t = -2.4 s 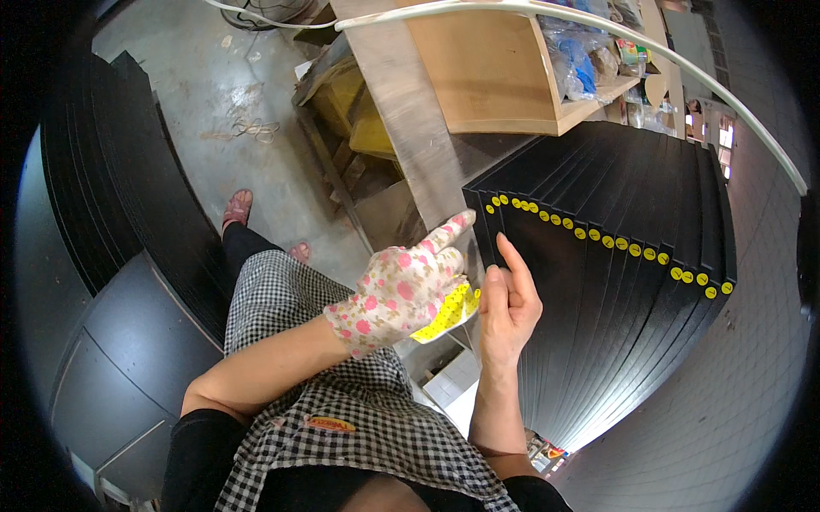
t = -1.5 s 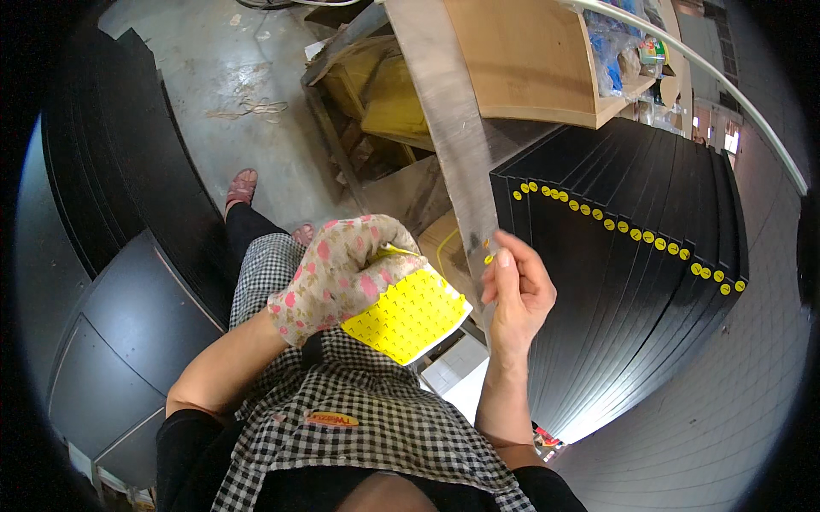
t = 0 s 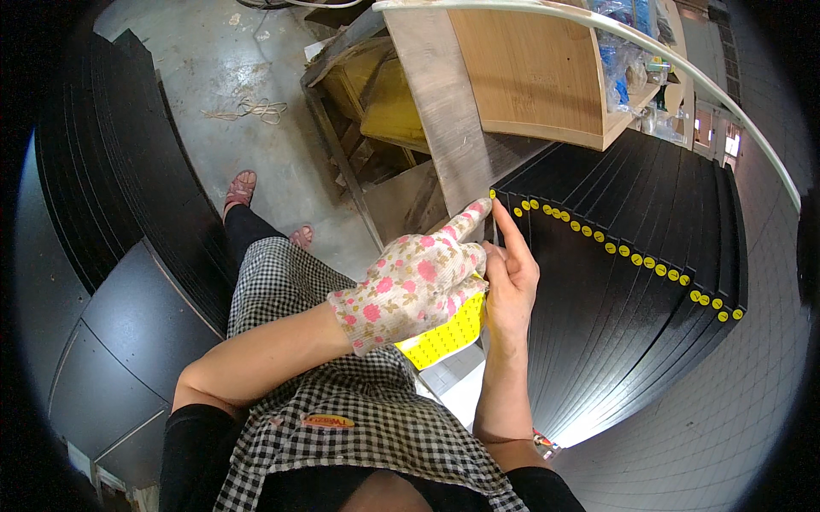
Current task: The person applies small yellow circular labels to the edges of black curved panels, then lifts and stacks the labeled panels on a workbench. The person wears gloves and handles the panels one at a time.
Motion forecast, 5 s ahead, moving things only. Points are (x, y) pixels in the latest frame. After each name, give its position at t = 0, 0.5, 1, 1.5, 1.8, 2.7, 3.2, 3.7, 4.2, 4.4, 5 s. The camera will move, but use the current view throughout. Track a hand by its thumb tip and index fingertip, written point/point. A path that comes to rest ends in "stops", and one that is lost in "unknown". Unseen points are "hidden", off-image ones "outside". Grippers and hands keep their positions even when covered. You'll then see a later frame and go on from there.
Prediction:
sheet of yellow round labels: (443, 330) (442, 325) (454, 336) (436, 326) (432, 316) (457, 335) (472, 346) (464, 341) (458, 338) (461, 344) (480, 323)
left hand: (467, 286)/(470, 271) (471, 280)/(475, 263) (486, 283)/(489, 264) (446, 281)/(442, 271) (444, 272)/(441, 262) (481, 278)/(479, 263) (492, 297)/(490, 283) (479, 281)/(477, 268) (478, 273)/(480, 254) (487, 280)/(490, 256) (494, 270)/(492, 257)
right hand: (481, 247)/(497, 202) (481, 249)/(491, 204) (498, 258)/(505, 223) (485, 298)/(483, 286) (477, 295)/(478, 294) (487, 253)/(500, 210) (509, 264)/(509, 226) (493, 254)/(494, 209) (490, 249)/(489, 208) (498, 248)/(492, 212) (526, 307)/(514, 276)

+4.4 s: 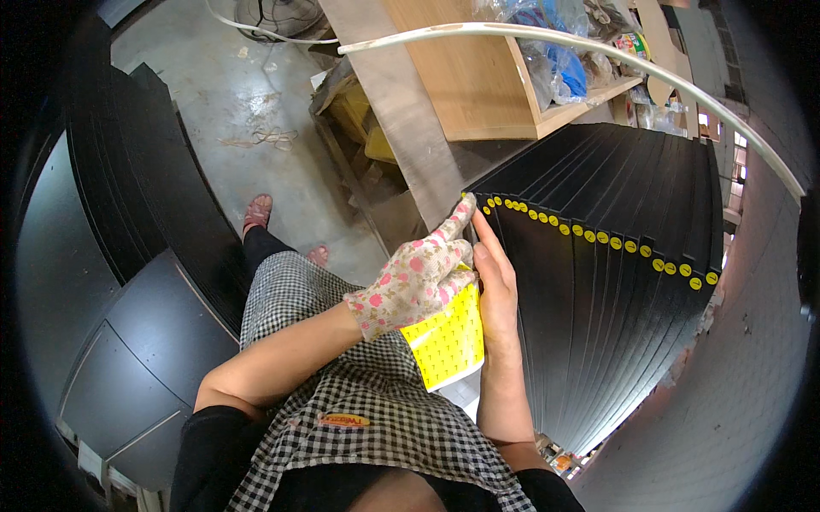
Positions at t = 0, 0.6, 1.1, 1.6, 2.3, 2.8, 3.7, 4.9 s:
sheet of yellow round labels: (445, 337) (467, 319) (405, 323) (430, 242) (470, 268) (457, 226) (438, 193) (445, 215)
small yellow round label: (464, 196) (468, 193) (479, 206) hidden hidden hidden hidden (486, 220)
left hand: (466, 276)/(469, 255) (475, 268)/(474, 257) (402, 277)/(402, 265) (452, 232)/(468, 224) (472, 239)/(478, 233) (476, 172)/(479, 179) (469, 124)/(474, 145) (470, 153)/(476, 168)
right hand: (478, 248)/(473, 216) (509, 303)/(499, 275) (503, 303)/(497, 282) (450, 280)/(441, 257) (434, 228)/(437, 224) (443, 203)/(453, 207) (451, 188)/(446, 185) (448, 201)/(452, 205)

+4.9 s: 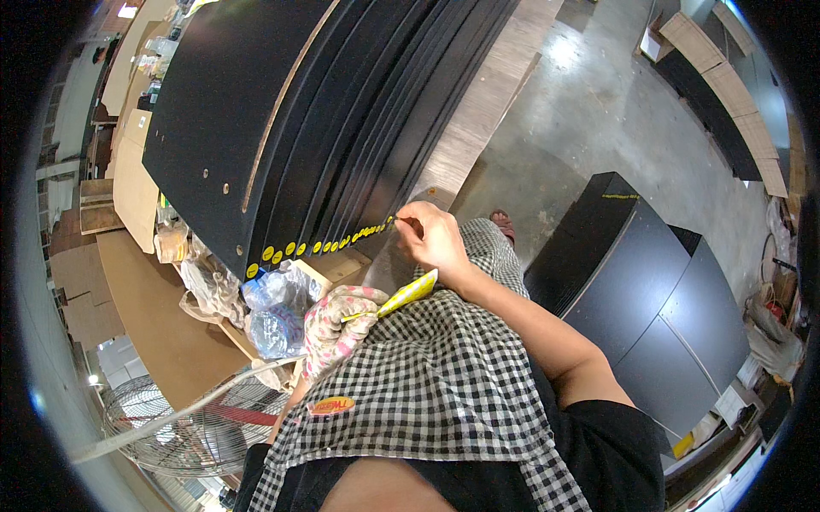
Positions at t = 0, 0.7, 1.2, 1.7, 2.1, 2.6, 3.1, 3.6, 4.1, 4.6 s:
sheet of yellow round labels: (405, 294) (407, 295) (408, 296) (411, 292) (407, 308) (394, 324) (403, 315) (412, 309) (404, 316) (409, 311)
small yellow round label: (391, 219) (394, 231) (390, 228) (387, 226) (402, 223) (394, 230) (396, 224) (404, 241) hidden hidden
left hand: (370, 317)/(373, 310) (374, 315)/(376, 311) (376, 316)/(377, 311) (375, 316)/(377, 310) (370, 322)/(368, 315) (356, 324)/(355, 318) (363, 320)/(362, 315) (370, 318)/(371, 311) (374, 312)/(378, 305) (365, 318)/(370, 308)
right hand: (401, 226)/(402, 220) (403, 234)/(404, 230) (400, 231)/(402, 230) (395, 226)/(399, 223) (404, 255)/(401, 251) (387, 302)/(365, 280) (385, 297)/(369, 287) (426, 291)/(424, 277) (420, 303)/(412, 293) (418, 273)/(413, 267)

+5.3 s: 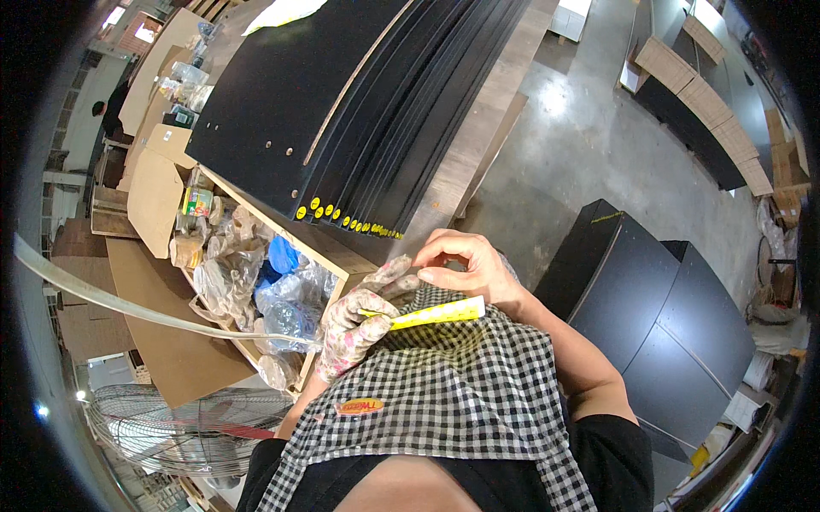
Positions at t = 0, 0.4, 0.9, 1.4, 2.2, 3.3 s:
sheet of yellow round labels: (433, 314) (442, 312) (504, 245) (583, 155) (580, 77) outside
left hand: (386, 328)/(392, 319) (398, 324)/(405, 313) (461, 256)/(465, 244) (542, 163)/(545, 155) (562, 104)/(566, 99) outside
right hand: (421, 277)/(418, 268) (415, 264)/(417, 263) (505, 202)/(505, 203) (600, 168)/(601, 168) (580, 99)/(585, 100) outside/(612, 1)

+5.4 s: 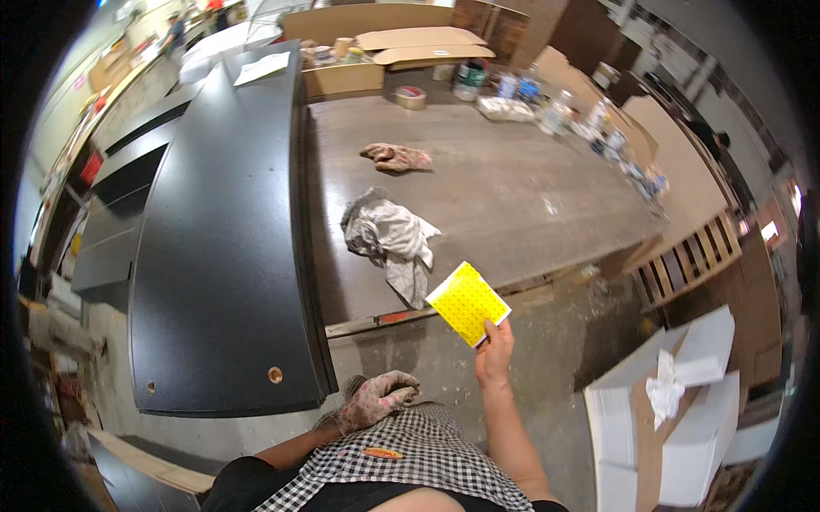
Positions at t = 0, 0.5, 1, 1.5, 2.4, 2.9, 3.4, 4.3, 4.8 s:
sheet of yellow round labels: (468, 303) (474, 217) (437, 163) (395, 101) stops
pale yellow backing paper: (261, 68) (261, 68) (261, 68) (261, 68) (484, 177) (605, 226) (616, 306) hidden hidden
left hand: (407, 394)/(412, 387) (466, 310)/(464, 303) (451, 282)/(449, 278) (411, 242)/(409, 243) (467, 207)/(443, 198) (600, 223)/(597, 218) (626, 252)/(624, 253) (641, 273)/(635, 273) (617, 342)/(611, 340)
right hand: (489, 322)/(490, 308) (492, 222)/(488, 213) (457, 165)/(452, 158) (398, 117)/(395, 121) (504, 183)/(498, 178) (611, 233)/(598, 231) (614, 308)/(613, 311) (614, 291)/(612, 299) (756, 251)/(758, 257)

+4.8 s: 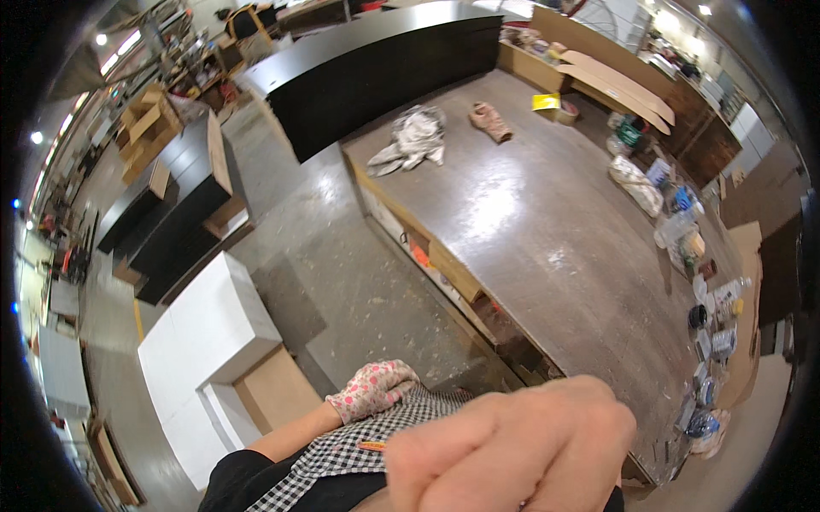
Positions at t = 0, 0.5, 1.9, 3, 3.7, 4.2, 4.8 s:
left hand: (413, 387)/(416, 383) (395, 418)/(395, 410) (246, 229)/(249, 215) (245, 131)/(257, 127) (252, 101)/(264, 98) (248, 95)/(268, 81) (240, 83)/(264, 85)
right hand: outside (396, 503)/(277, 452) (268, 207)/(269, 208) (254, 172)/(258, 177) (289, 200)/(288, 203) (289, 115)/(316, 130) (298, 83)/(323, 80)

